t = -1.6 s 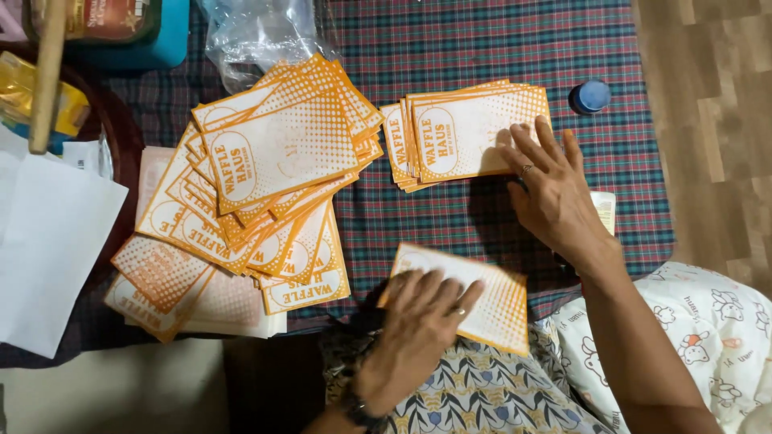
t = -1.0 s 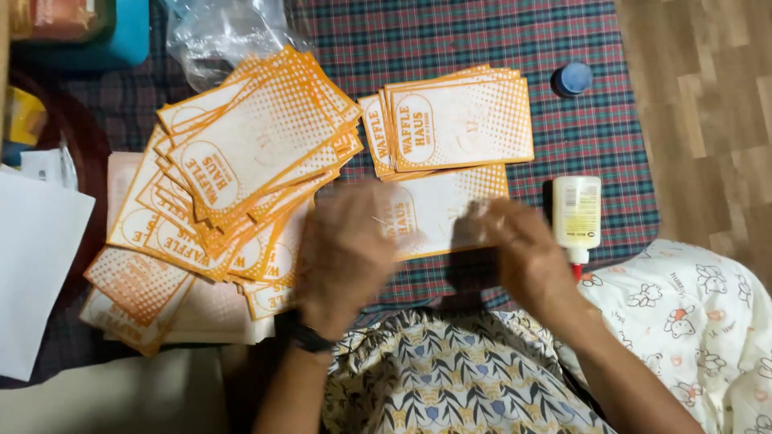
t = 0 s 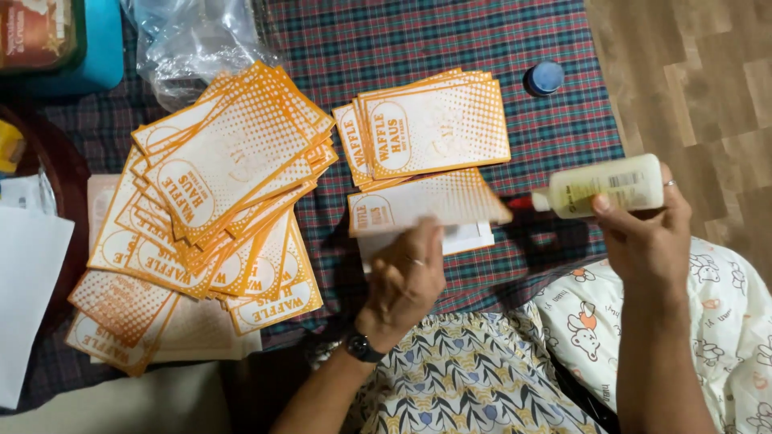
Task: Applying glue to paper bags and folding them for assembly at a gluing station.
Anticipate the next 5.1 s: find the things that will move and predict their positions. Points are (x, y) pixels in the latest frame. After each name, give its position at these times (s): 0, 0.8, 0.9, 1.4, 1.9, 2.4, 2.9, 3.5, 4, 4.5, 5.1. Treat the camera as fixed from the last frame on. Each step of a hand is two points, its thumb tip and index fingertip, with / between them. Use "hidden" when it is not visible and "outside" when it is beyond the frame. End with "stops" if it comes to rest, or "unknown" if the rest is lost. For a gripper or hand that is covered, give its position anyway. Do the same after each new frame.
white glue bottle with red nozzle: (601, 188) (555, 191) (554, 192) (530, 167) (552, 217) (573, 227) (530, 239) (414, 267) (579, 205) stops
orange and white Waffle Haus paper bag: (426, 212) (422, 216) (422, 215) (409, 184) (407, 185) (412, 191) (422, 211) (418, 210) (423, 224) (422, 219) (419, 219)
left hand: (434, 234)/(433, 225) (455, 242)/(437, 256) (452, 236)/(440, 237) (471, 240)/(436, 169) (473, 263)/(435, 173) (464, 245)/(438, 179) (442, 236)/(421, 240) (420, 189)/(418, 234) (442, 306)/(438, 297) (392, 278)/(392, 265) (387, 279)/(386, 262)
right hand: (596, 198)/(622, 182) (550, 206)/(572, 198) (548, 207)/(572, 197) (521, 177)/(553, 156) (550, 235)/(571, 224) (573, 245)/(596, 223) (529, 257)/(548, 233) (418, 277)/(428, 248) (585, 185)/(596, 171) (488, 253)/(477, 238) (483, 252)/(473, 241)

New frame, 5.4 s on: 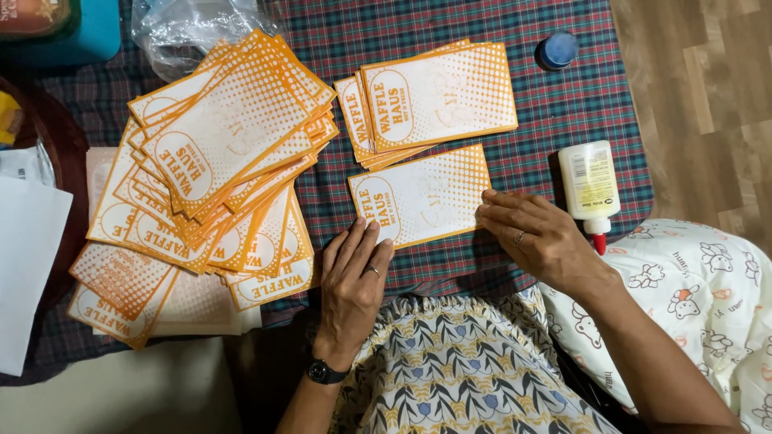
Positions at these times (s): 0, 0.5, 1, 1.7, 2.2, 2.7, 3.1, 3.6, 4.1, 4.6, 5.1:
white glue bottle with red nozzle: (589, 183) (589, 183) (589, 183) (589, 183) (589, 183) (589, 183) (589, 183) (637, 176) (588, 173) (578, 174) (615, 160)
orange and white Waffle Haus paper bag: (422, 197) (421, 195) (423, 198) (420, 203) (420, 203) (444, 152) (441, 93) stops
orange and white Waffle Haus paper bag: (226, 130) (226, 130) (226, 130) (226, 130) (226, 130) (302, 205) (438, 194) (438, 194) (441, 193) (440, 190) (438, 188)
left hand: (391, 254)/(390, 244) (397, 264)/(392, 247) (424, 220)/(406, 225) (376, 201)/(350, 177) (495, 270)/(443, 185) (255, 234)/(283, 181) (383, 195)/(345, 172) (431, 245)/(435, 222) (423, 190)/(422, 188) (469, 216)/(485, 212) (477, 203)/(469, 168)
right hand: (488, 225)/(474, 220) (486, 218)/(477, 221) (494, 221)/(471, 162) (490, 225)/(463, 157) (480, 149)/(466, 114) (494, 190)/(473, 168) (566, 183)/(588, 163) (625, 181)/(629, 168) (584, 191)/(614, 170) (569, 190)/(597, 172) (613, 169)/(640, 157)

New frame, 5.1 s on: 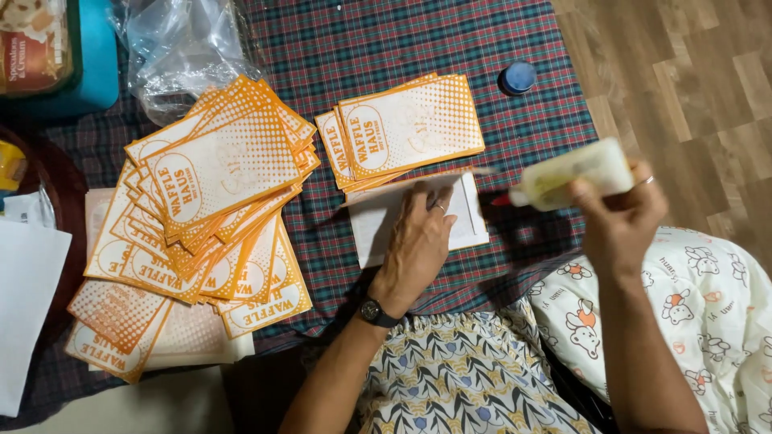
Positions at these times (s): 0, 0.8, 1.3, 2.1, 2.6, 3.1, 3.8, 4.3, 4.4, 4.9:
white glue bottle with red nozzle: (574, 176) (558, 166) (558, 166) (559, 167) (537, 184) (524, 158) (572, 213) (545, 226) (534, 230) (540, 235)
orange and white Waffle Haus paper bag: (417, 210) (411, 201) (414, 206) (410, 190) (412, 191) (409, 193) (410, 198) (411, 192) (409, 187) (400, 186)
left hand: (455, 222)/(444, 190) (460, 223)/(440, 183) (475, 253)/(440, 193) (460, 229)/(434, 177) (460, 246)/(435, 169) (461, 265)/(435, 170) (467, 251)/(440, 170) (453, 245)/(436, 172) (442, 240)/(436, 174) (432, 252)/(432, 180)
right hand: (574, 184)/(598, 172) (488, 239)/(483, 235) (491, 232)/(489, 226) (552, 184)/(565, 167) (519, 200)/(550, 167) (511, 170)/(544, 144) (567, 236)/(585, 223) (537, 246)/(556, 225) (524, 248)/(545, 225) (535, 254)/(561, 226)

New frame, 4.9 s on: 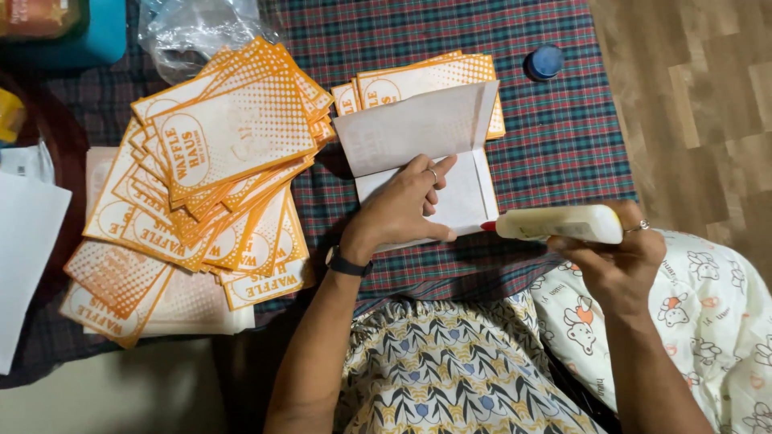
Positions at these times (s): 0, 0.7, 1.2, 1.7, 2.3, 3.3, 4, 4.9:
white glue bottle with red nozzle: (558, 224) (464, 235) (426, 242) (577, 157) (563, 163) stops
orange and white Waffle Haus paper bag: (420, 164) (418, 162) (417, 161) (425, 167) (440, 200) (430, 197) stops
left hand: (447, 234)/(451, 161) (448, 189)/(452, 171) (448, 176)/(453, 165) (469, 210)/(463, 199) (415, 273)/(414, 274) (407, 249)/(407, 242) (410, 259)/(406, 246) (392, 251)/(391, 246)
right hand: (550, 244)/(580, 217) (462, 249)/(478, 223) (428, 254)/(443, 225) (589, 143)/(603, 140) (578, 165)/(579, 161) (492, 226)/(481, 223) (488, 220)/(481, 214) (489, 220)/(481, 201)

